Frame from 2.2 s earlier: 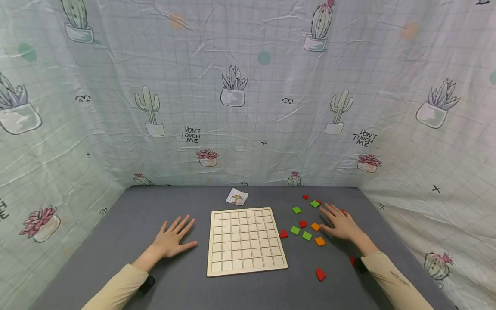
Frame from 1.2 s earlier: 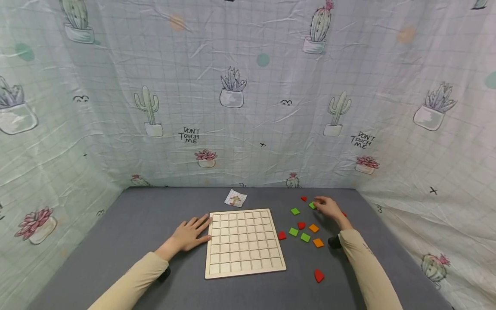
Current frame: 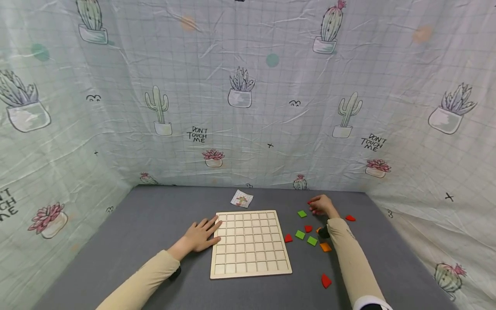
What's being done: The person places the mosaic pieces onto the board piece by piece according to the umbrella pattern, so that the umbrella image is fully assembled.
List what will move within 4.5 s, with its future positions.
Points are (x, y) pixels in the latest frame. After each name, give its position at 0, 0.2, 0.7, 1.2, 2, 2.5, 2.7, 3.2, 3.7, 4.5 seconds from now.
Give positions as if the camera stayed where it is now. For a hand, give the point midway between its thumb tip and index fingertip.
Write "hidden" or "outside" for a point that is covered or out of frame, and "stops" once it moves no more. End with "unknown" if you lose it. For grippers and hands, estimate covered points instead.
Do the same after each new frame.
small red triangle tile: (310, 202) (311, 209) (311, 211) (311, 211) (304, 213) (287, 216) (279, 219) (261, 225) (250, 226) (247, 224)
right hand: (310, 204) (309, 209) (312, 211) (313, 213) (305, 215) (287, 218) (278, 220) (261, 226) (250, 228) (247, 225)

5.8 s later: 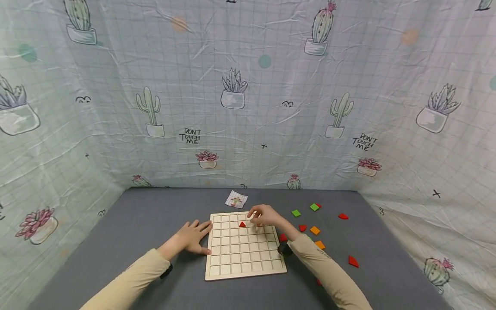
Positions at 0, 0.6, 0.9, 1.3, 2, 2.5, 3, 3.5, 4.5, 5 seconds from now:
red quarter-circle tile: (283, 239) (283, 239) (283, 239) (283, 239) (283, 239) (283, 238) (283, 237) (277, 233) (248, 231) (238, 231)
right hand: (248, 220) (275, 229) (284, 232) (292, 237) (283, 238) (283, 239) (282, 239) (276, 235) (248, 232) (238, 231)

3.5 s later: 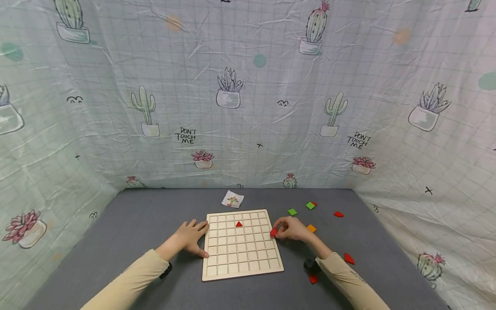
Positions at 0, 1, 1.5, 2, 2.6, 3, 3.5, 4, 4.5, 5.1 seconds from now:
red quarter-circle tile: (274, 232) (245, 231) (235, 230) stops
right hand: (273, 234) (244, 232) (235, 231) (230, 231) (230, 233) (231, 233) (230, 234) (234, 228) (251, 228) (279, 230)

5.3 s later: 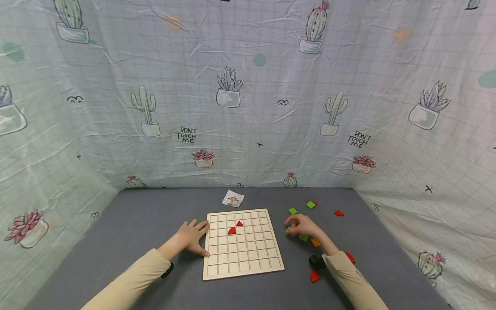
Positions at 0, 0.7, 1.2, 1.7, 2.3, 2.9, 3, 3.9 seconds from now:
green square tile: (289, 231) (289, 231) (285, 232) (286, 232) (284, 230) (267, 227) (265, 228) (245, 228)
right hand: (284, 230) (290, 232) (285, 233) (286, 235) (285, 232) (268, 229) (265, 229) (246, 229)

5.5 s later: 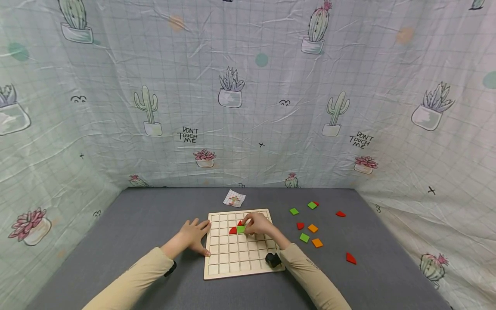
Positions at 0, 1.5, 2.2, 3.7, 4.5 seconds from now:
red quarter-circle tile: (300, 226) hidden hidden (291, 225) (281, 223)
right hand: (242, 230) (277, 229) (295, 225) (291, 228) (281, 225)

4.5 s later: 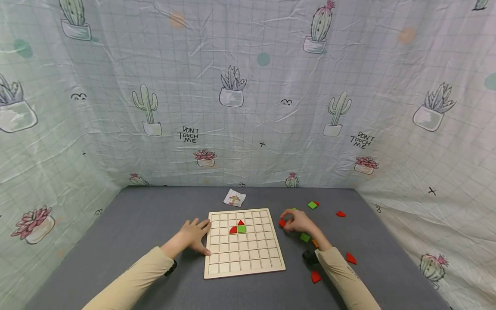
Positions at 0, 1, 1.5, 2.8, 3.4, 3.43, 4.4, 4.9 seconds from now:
red quarter-circle tile: (282, 223) (259, 226) (252, 227) stops
right hand: (282, 225) (257, 227) (249, 228) (252, 226) (271, 225) (273, 226) (314, 275) (315, 278)

